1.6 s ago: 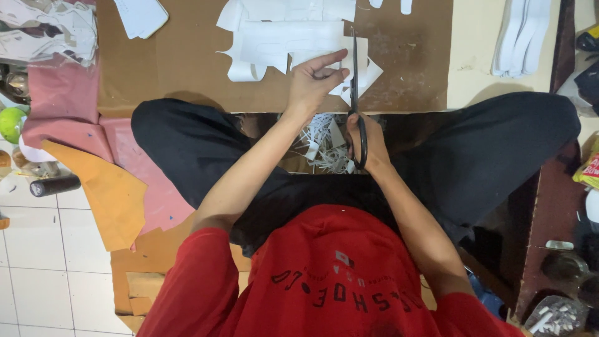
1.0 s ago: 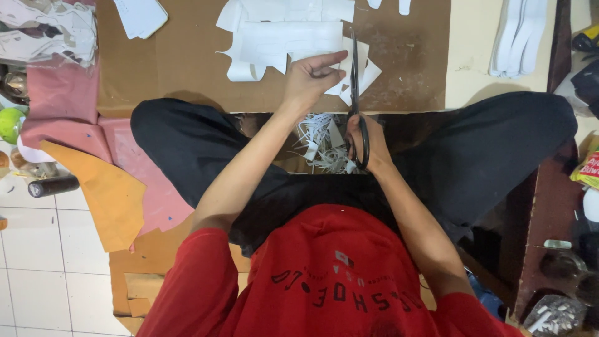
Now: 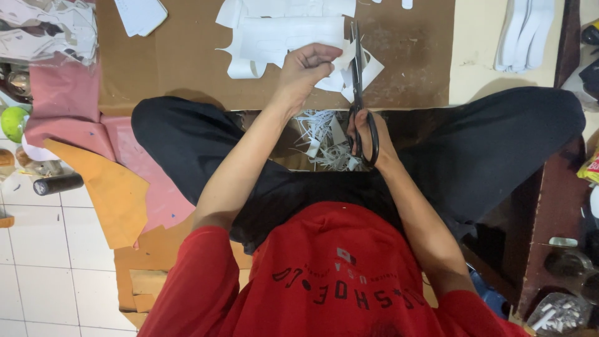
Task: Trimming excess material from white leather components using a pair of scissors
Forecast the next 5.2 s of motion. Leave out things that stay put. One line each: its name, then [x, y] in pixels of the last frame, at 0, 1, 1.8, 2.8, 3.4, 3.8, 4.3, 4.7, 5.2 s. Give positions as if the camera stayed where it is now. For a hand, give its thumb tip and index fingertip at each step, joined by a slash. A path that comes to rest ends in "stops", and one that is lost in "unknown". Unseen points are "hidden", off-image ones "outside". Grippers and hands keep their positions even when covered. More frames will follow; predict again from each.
black scissors: [358, 99] [354, 100] [353, 100] [352, 105] [397, 90] [418, 88] [416, 88] [408, 89] [394, 90]
small white leather strip: hidden [333, 62] [331, 64] [329, 44] [380, 14] outside hidden hidden hidden
left hand: [330, 71]/[338, 54] [342, 64]/[341, 72] [340, 66]/[339, 69] [333, 58]/[327, 66] [374, 20]/[373, 19] outside [343, 81]/[355, 66] [344, 82]/[337, 66] [347, 70]/[356, 63]
right hand: [361, 113]/[351, 128] [359, 118]/[347, 132] [363, 117]/[346, 133] [357, 120]/[349, 139] [410, 98]/[375, 118] [435, 98]/[392, 115] [433, 99]/[390, 114] [417, 96]/[385, 113] [382, 96]/[369, 106]

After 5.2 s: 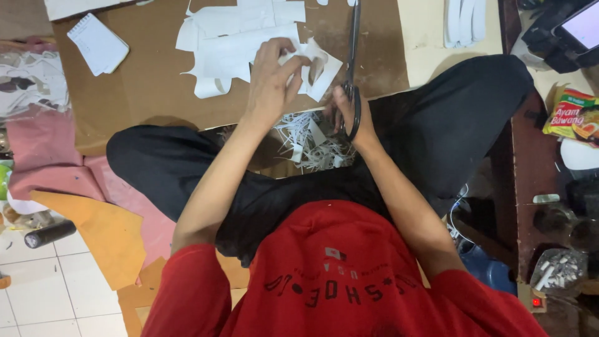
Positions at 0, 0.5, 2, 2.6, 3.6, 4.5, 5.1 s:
black scissors: [351, 82] [348, 75] [302, 119] [305, 118] [307, 118] [310, 114] [312, 114]
left hand: [300, 70]/[307, 62] [304, 93]/[306, 84] [285, 79]/[279, 62] [287, 78]/[280, 60] [289, 78]/[280, 59] [297, 86]/[286, 58] [300, 93]/[290, 61]
right hand: [338, 90]/[332, 102] [315, 96]/[332, 95] [302, 133]/[307, 149] [304, 129]/[308, 146] [302, 130]/[311, 150] [305, 127]/[314, 147] [307, 126]/[310, 143]

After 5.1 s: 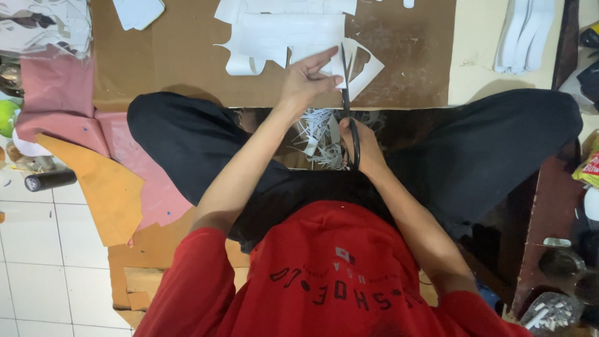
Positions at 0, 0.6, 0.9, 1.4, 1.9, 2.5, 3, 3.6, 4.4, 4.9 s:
small white leather strip: hidden hidden hidden [340, 88] [332, 85] [326, 68] [321, 63] [326, 57] [324, 57] [327, 50]
left hand: [338, 86]/[334, 50] [343, 90]/[340, 54] [337, 69]/[325, 48] [342, 73]/[340, 81] [339, 68]/[339, 76] [333, 60]/[331, 64] [330, 59]/[327, 57] [335, 71]/[327, 70] [335, 70]/[330, 61] [331, 67]/[326, 53]
right hand: [342, 120]/[338, 138] [348, 114]/[344, 139] [346, 118]/[343, 139] [355, 118]/[339, 131] [357, 119]/[343, 134] [354, 122]/[344, 139] [351, 125]/[343, 140] [352, 121]/[340, 140] [349, 126]/[337, 137] [346, 125]/[339, 141]

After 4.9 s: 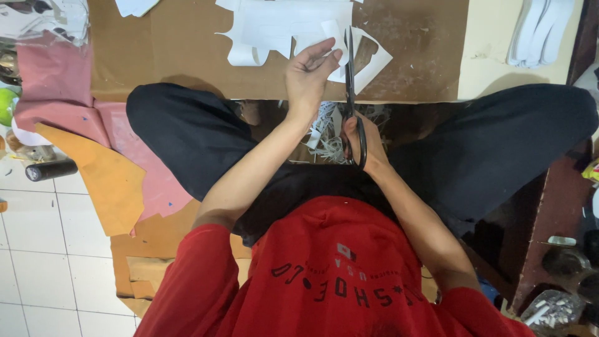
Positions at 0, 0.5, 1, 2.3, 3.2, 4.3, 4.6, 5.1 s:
small white leather strip: [333, 39] [333, 50] [336, 50] [348, 69] [338, 68] [333, 58] [332, 62] [330, 55]
left hand: [337, 57]/[333, 43] [337, 55]/[334, 38] [338, 54]/[335, 37] [349, 60]/[348, 66] [344, 58]/[346, 63] [342, 54]/[343, 60] [346, 66]/[343, 72] [340, 62]/[338, 66]
right hand: [352, 119]/[344, 135] [347, 118]/[344, 138] [347, 115]/[346, 137] [356, 118]/[344, 129] [359, 118]/[347, 131] [361, 118]/[346, 133] stops

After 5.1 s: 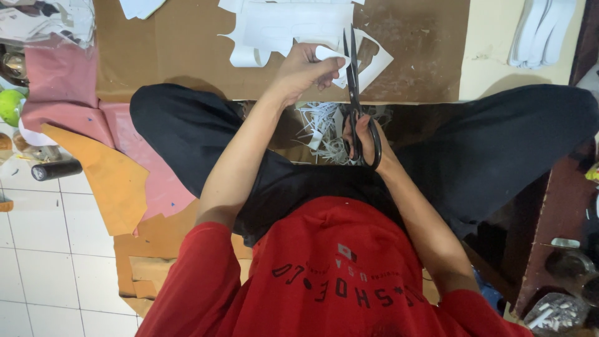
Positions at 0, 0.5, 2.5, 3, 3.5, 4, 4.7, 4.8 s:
black scissors: [356, 99] [356, 101] [435, 80] [434, 85] [415, 67] [420, 66] [435, 68] [434, 69]
large white leather sheet: [298, 27] [298, 26] [314, 15] [306, 27] [305, 30] [299, 31] stops
small white leather strip: [331, 56] [326, 47] outside hidden hidden hidden hidden hidden
white leather offcut: hidden hidden [379, 66] [386, 58] [397, 71] [390, 65] [404, 62] [403, 65]
left hand: [341, 63]/[339, 67] [336, 60]/[338, 57] outside [366, 70]/[370, 55] [373, 85]/[379, 72] [367, 91]/[370, 78] [348, 67]/[351, 62] [345, 58]/[347, 55]
right hand: [366, 120]/[348, 133] [362, 123]/[349, 137] [419, 81]/[400, 101] [421, 83]/[408, 96] [383, 75]/[391, 77] [387, 70]/[398, 71] [405, 66]/[419, 56] [402, 65]/[412, 62]

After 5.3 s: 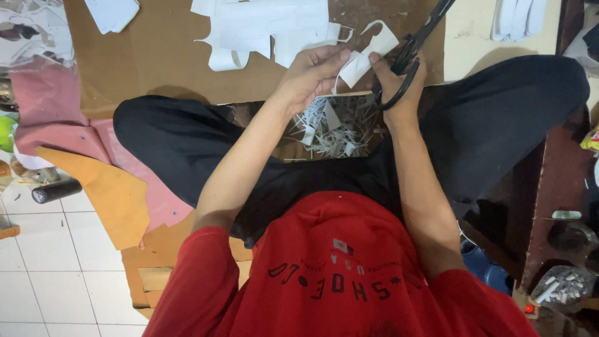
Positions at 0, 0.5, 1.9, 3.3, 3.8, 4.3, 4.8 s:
black scissors: [408, 52] [400, 55] [412, 49] [335, 100] [338, 102] [346, 98] [327, 78]
large white leather sheet: [271, 28] [271, 28] [277, 20] [274, 26] [279, 34] [279, 27] [286, 25]
left hand: [344, 58]/[352, 53] [352, 64]/[354, 61] [263, 32]/outside [278, 34]/[277, 7] [303, 61]/[306, 28] [313, 55]/[322, 24] [296, 58]/[302, 39]
right hand: [375, 57]/[388, 50] [363, 69]/[376, 58] [389, 56]/[394, 56] [337, 120]/[332, 124] [341, 119]/[338, 125] [345, 109]/[350, 131] [327, 92]/[335, 112]

